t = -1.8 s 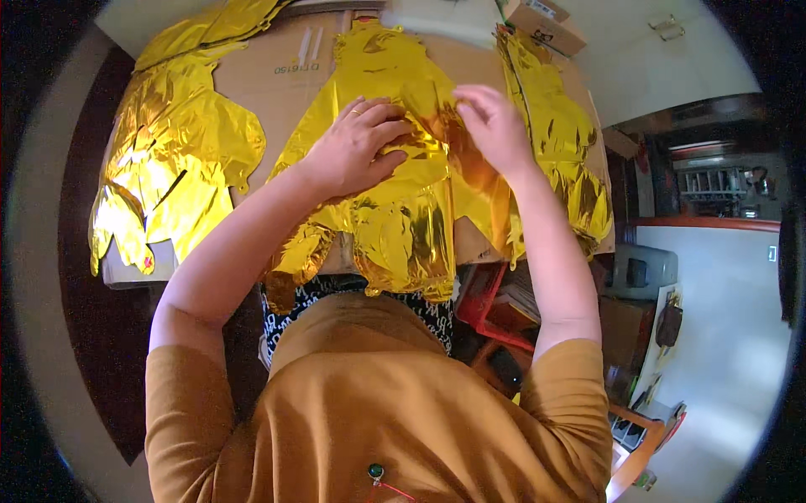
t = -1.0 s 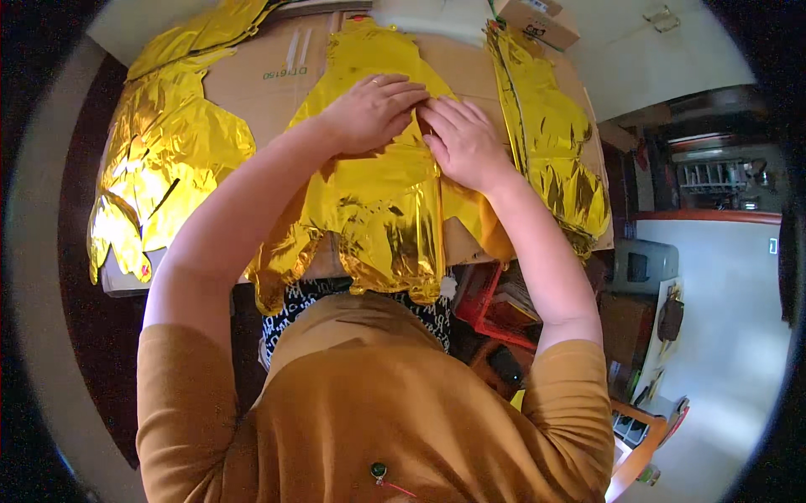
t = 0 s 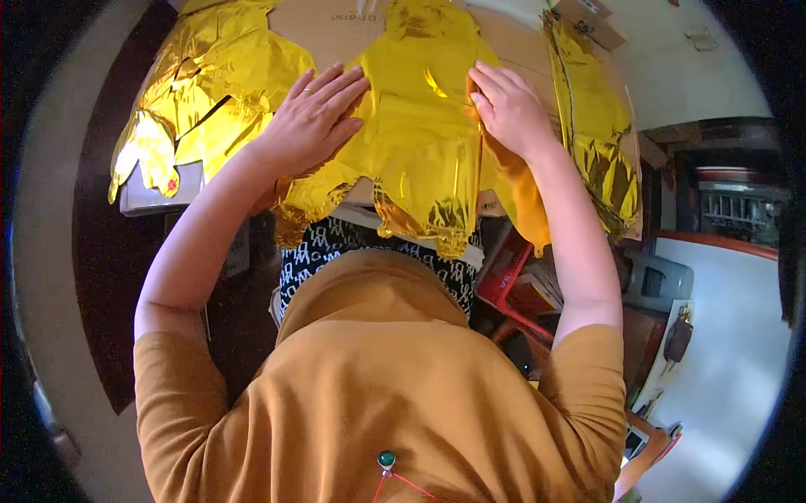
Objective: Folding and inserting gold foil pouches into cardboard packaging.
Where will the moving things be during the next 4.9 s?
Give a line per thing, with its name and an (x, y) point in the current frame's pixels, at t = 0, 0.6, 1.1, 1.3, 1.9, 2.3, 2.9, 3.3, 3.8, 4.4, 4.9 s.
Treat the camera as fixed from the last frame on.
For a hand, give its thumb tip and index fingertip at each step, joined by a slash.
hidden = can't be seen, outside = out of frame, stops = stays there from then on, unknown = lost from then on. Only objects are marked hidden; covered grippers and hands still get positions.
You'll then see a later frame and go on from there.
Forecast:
left hand: (355, 121)/(361, 79) (428, 133)/(445, 70) (444, 160)/(459, 91) (442, 159)/(460, 90) (412, 148)/(437, 89) (399, 137)/(449, 87) (460, 89)/(477, 69) (459, 85)/(477, 62) (452, 41)/(450, 13) (313, 204)/(330, 198) (411, 211)/(429, 184)
right hand: (476, 96)/(474, 71) (471, 96)/(471, 72) (552, 191)/(562, 196) (537, 222)/(530, 229) (437, 208)/(441, 195) (454, 137)/(473, 98) (449, 142)/(472, 100) (442, 148)/(471, 103) (421, 135)/(457, 91) (433, 139)/(466, 93) (467, 166)/(468, 94)

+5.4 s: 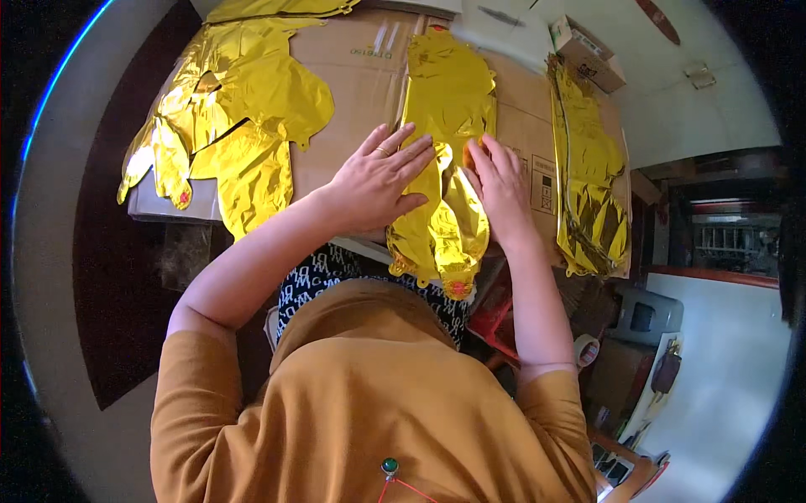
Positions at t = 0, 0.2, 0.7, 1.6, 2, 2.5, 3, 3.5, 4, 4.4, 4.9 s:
gold foil balloon: (446, 156) (446, 158) (441, 156) (448, 143) (457, 169) (447, 182) stops
white-backed printed packaging card: hidden hidden hidden outside outside outside outside outside outside outside (543, 4)
left hand: (421, 197)/(431, 147) (423, 199)/(431, 150) (408, 152)/(422, 129) (410, 121)/(418, 104) (407, 111)/(415, 85) (390, 67)/(399, 49) (392, 29)/(396, 17) (424, 17)/(426, 13) (425, 16)/(425, 12) outside (491, 23)/(497, 15)
right hand: (472, 171)/(474, 141) (480, 158)/(483, 141) (410, 228)/(409, 201) (391, 266)/(391, 217) (459, 44)/(467, 18) (455, 22)/(452, 21) (463, 22)/(467, 18) (474, 22)/(467, 20) (475, 20)/(468, 16) (474, 15)/(467, 13) (620, 63)/(558, 18)

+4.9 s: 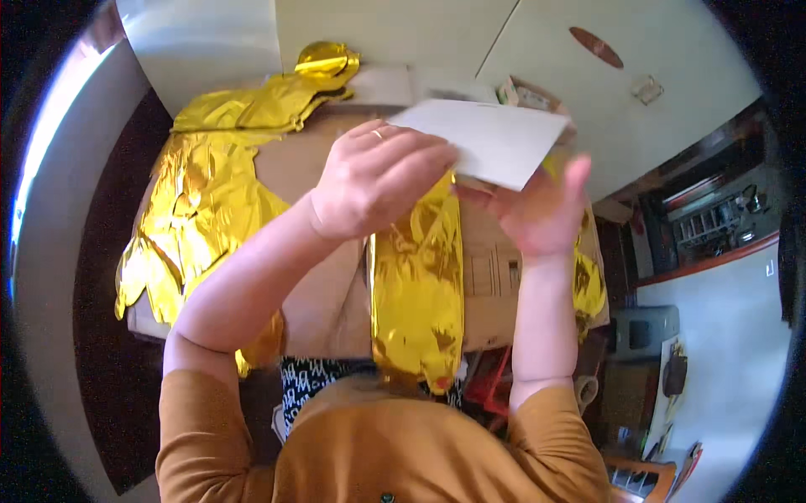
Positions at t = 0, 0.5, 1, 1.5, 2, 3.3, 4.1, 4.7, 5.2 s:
gold foil balloon: (418, 270) (418, 270) (418, 270) (418, 270) (418, 270) (404, 324) (412, 330) stops
white-backed printed packaging card: (479, 138) (425, 289) (411, 267) (420, 266) (417, 264) (405, 301) stops
left hand: (433, 148)/(437, 141) (443, 298)/(437, 276) (420, 303)/(425, 290) (369, 334)/(387, 293) (379, 350)/(404, 330) (358, 350)/(371, 336) (361, 347)/(371, 335) (355, 350)/(366, 336) (351, 348)/(365, 333)
right hand: (564, 151)/(499, 112) (473, 303)/(493, 263) (480, 273)/(492, 244) (481, 304)/(458, 284) (485, 312)/(457, 285) (457, 341)/(449, 326) (461, 344)/(450, 330) stops

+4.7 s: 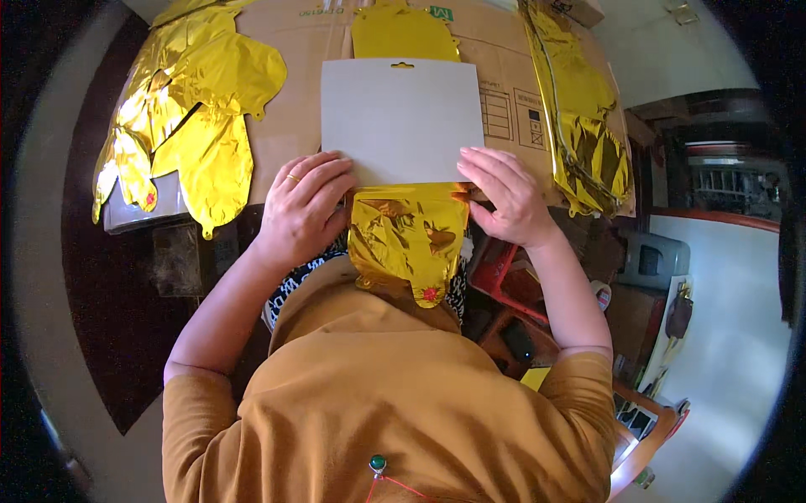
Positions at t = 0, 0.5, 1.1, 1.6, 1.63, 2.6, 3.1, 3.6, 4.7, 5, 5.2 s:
gold foil balloon: (407, 199) (408, 202) (412, 129) (406, 119) (401, 126) (400, 104) (406, 108) (381, 130) (401, 39) (434, 38) (448, 39)
white-backed printed packaging card: (402, 123) (409, 124) (409, 110) (411, 107) (411, 107) (405, 94) (414, 72) (474, 63) (409, 131) (431, 130) (438, 127)
left hand: (341, 199)/(354, 176) (337, 198)/(353, 174) (355, 170)/(339, 150) (405, 237)/(428, 165) (406, 238)/(428, 165) (444, 218)/(438, 139) (441, 224)/(456, 157) (420, 256)/(442, 215) (423, 205)/(423, 143) (437, 204)/(443, 145) (446, 199)/(451, 142)
right hand: (470, 198)/(463, 167) (470, 197)/(466, 175) (464, 173)/(476, 151) (466, 172)/(466, 159) (465, 174)/(466, 158) (457, 166)/(451, 150) (481, 40)/(489, 32) (559, 40)/(550, 21) (428, 37)/(440, 42) (464, 43)/(468, 46) (478, 48)/(481, 50)

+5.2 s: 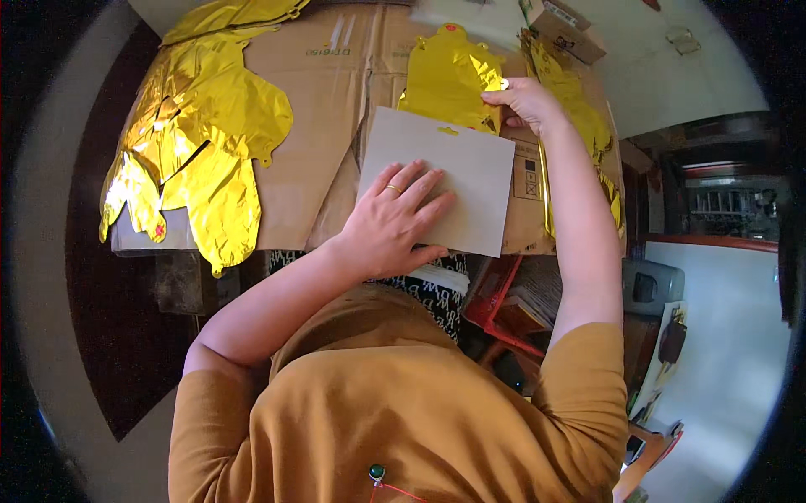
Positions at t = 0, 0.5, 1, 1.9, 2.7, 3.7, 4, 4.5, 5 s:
gold foil balloon: (451, 88) (456, 87) (457, 84) (446, 169) (443, 186) (429, 194) (432, 201) (434, 208) (435, 211)
white-backed printed packaging card: (437, 180) (439, 182) (440, 182) (436, 183) (430, 189) (432, 200) (432, 209) (431, 230) (591, 146)
left hand: (442, 249)/(449, 196) (441, 249)/(451, 198) (440, 249)/(451, 197) (435, 248)/(439, 202) (431, 202)/(438, 131) (422, 213)/(437, 142) (412, 224)/(428, 152) (407, 221)/(426, 154) (405, 231)/(432, 163)
right hand: (481, 93)/(483, 94) (484, 90)/(479, 89) (480, 90)/(472, 84) (498, 181)/(474, 169) (499, 172)/(480, 144) (435, 191)/(459, 134) (458, 225)/(469, 157) (503, 265)/(492, 247) (656, 188)/(649, 174)

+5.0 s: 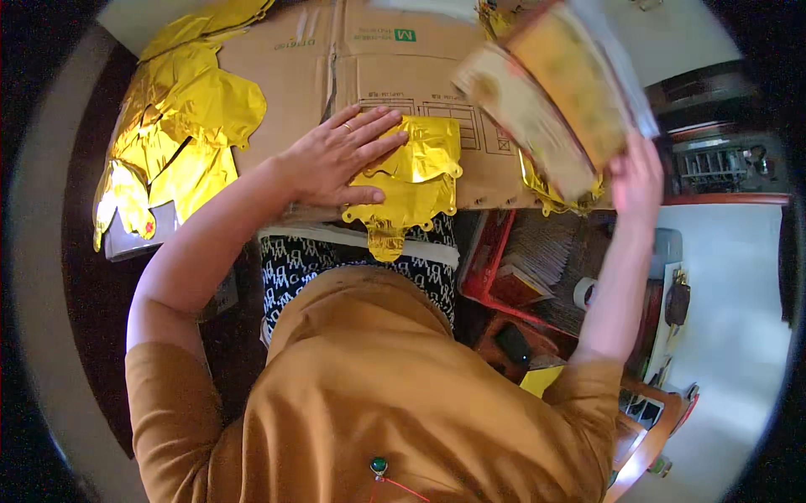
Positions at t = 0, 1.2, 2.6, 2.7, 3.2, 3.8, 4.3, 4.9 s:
gold foil balloon: (409, 174) (474, 124) (482, 114) (476, 150) (430, 153) stops
white-backed printed packaging card: (560, 101) (396, 95) (410, 145) (407, 146) (431, 156) stops
left hand: (382, 197)/(402, 130) (367, 148)/(369, 109) (347, 153)/(345, 128) (369, 185)/(364, 160) (363, 149)/(368, 129) (417, 173)/(416, 107) (385, 158)/(391, 104) (387, 121)/(402, 113)
right hand: (629, 129)/(621, 117) (501, 178)/(501, 169) (485, 129)/(472, 125) (490, 178)/(469, 170) (489, 156)/(479, 146) (442, 139)/(461, 101) stops

